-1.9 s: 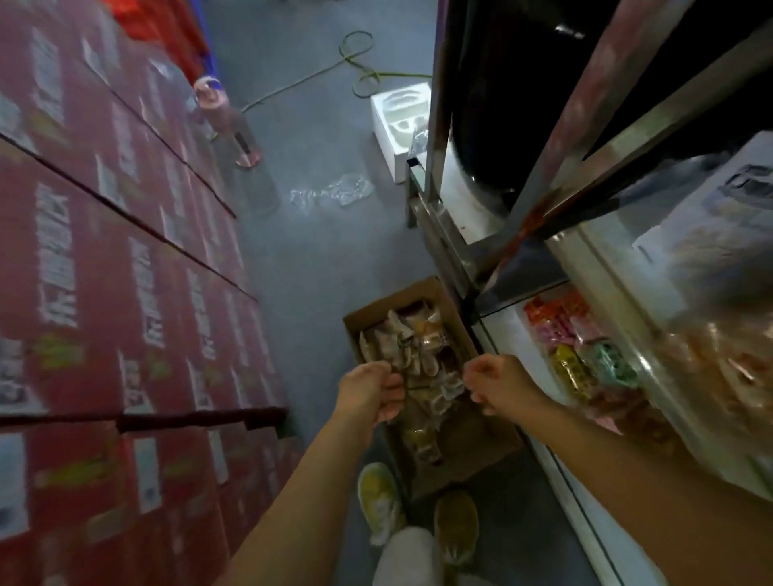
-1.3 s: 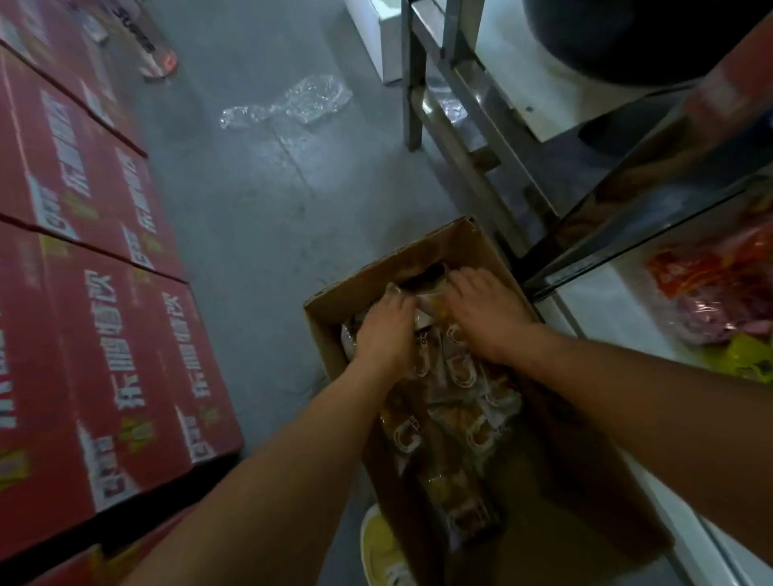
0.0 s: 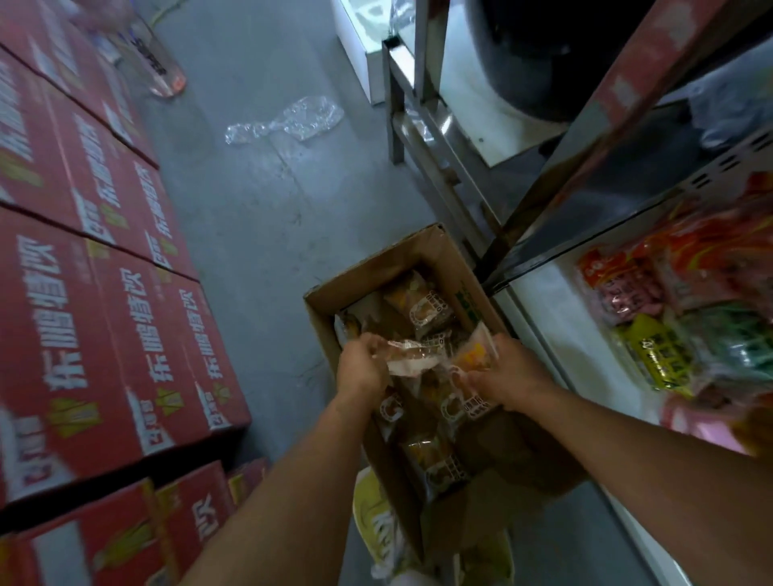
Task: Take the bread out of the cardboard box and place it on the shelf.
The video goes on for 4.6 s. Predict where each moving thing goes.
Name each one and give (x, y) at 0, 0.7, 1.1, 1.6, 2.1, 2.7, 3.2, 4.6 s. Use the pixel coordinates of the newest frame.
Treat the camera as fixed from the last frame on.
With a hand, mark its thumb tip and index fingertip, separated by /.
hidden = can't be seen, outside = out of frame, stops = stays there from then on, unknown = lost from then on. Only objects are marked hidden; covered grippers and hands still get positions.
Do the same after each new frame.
small bread in clear wrapper: (469, 369) (457, 364) (464, 365) (550, 392) hidden hidden hidden hidden
small bread in clear wrapper: (408, 360) (421, 327) (410, 362) (382, 414) hidden hidden hidden hidden
left hand: (378, 358)/(389, 346) (435, 341)/(403, 301) (431, 353)/(402, 335) (359, 347)/(391, 355) unknown
right hand: (458, 376)/(475, 351) (450, 363)/(464, 343) (454, 369)/(474, 347) (552, 390)/(566, 340) unknown

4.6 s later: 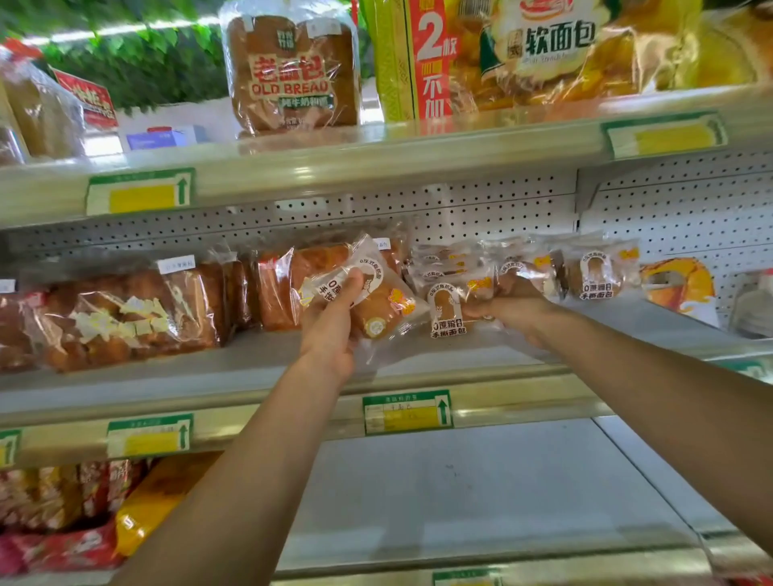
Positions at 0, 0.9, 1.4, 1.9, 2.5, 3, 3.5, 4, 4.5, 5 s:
small bread in clear wrapper: (366, 296) (554, 253) (530, 290) stops
left hand: (364, 273)/(346, 289) (448, 278)/(402, 271) (454, 316)/(389, 288) (455, 305)/(404, 287) (429, 295)/(407, 282) (220, 414)/(214, 401) outside outside outside outside
right hand: (456, 312)/(478, 292) (567, 256)/(574, 253) (545, 298)/(562, 290) (553, 302)/(561, 292) (549, 263)/(554, 248) (269, 344)/(263, 380) outside outside outside outside

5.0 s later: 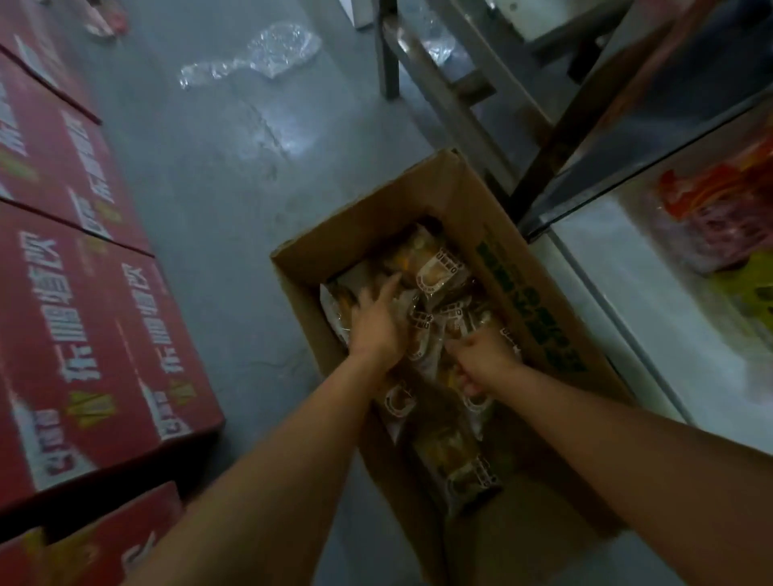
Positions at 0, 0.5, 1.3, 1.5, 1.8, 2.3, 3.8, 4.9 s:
left hand: (402, 315)/(397, 270) (390, 305)/(401, 296) unknown

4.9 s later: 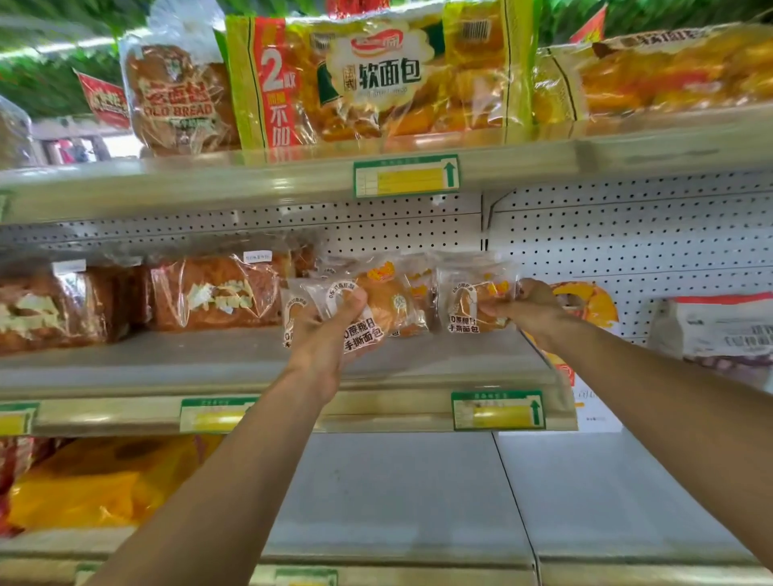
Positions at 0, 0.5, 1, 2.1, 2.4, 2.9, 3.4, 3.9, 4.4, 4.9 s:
small bread in clear wrapper: (366, 309) (380, 309) (455, 303) (481, 314) stops
left hand: (368, 293)/(354, 297) (384, 296)/(369, 296) (453, 282)/(429, 285) (416, 309)/(409, 296) (406, 361)/(409, 351) outside/(272, 584) outside outside outside outside
right hand: (479, 310)/(498, 301) (480, 296)/(514, 282) (474, 308)/(487, 307) (509, 303)/(542, 281) (541, 330)/(542, 316) (395, 541)/(387, 563) outside outside outside outside

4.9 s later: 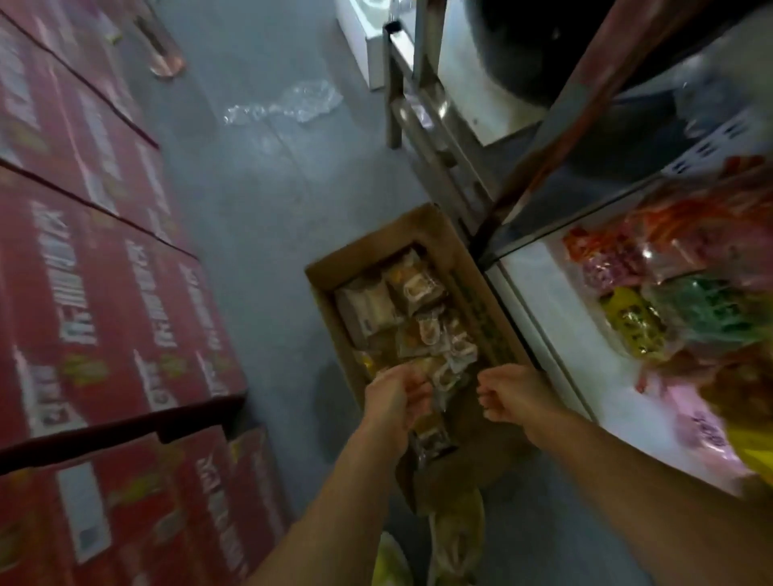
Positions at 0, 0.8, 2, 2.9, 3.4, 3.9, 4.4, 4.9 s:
small bread in clear wrapper: (437, 377) (437, 369) (725, 540) hidden hidden hidden hidden hidden
small bread in clear wrapper: (374, 365) (374, 365) (453, 389) hidden hidden hidden hidden hidden
left hand: (412, 374)/(420, 374) (438, 352)/(432, 365) (598, 428)/(521, 387) unknown
right hand: (480, 378)/(476, 381) (456, 356)/(457, 353) unknown

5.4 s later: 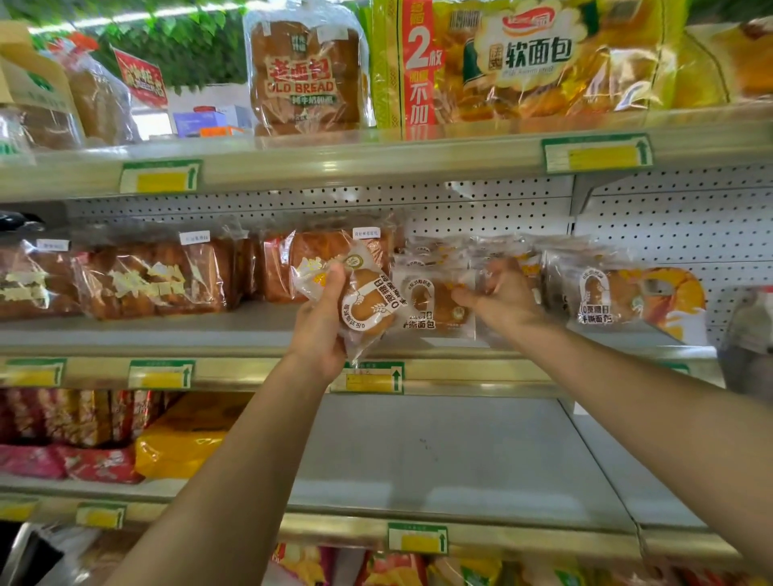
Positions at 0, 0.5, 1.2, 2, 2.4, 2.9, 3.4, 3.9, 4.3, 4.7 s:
small bread in clear wrapper: (360, 300) (445, 295) (517, 270) (510, 296) (513, 298) (517, 300) (517, 300) hidden hidden hidden
left hand: (344, 266)/(366, 285) (450, 244)/(448, 261) (467, 271)/(450, 238) (434, 327)/(411, 251) (439, 329)/(417, 256) (440, 324)/(404, 290) outside outside outside outside
right hand: (452, 290)/(482, 268) (444, 302)/(438, 249) (518, 277)/(528, 256) (510, 299)/(558, 290) (514, 306)/(564, 282) (519, 330)/(527, 305) (389, 571)/(384, 559) outside outside outside

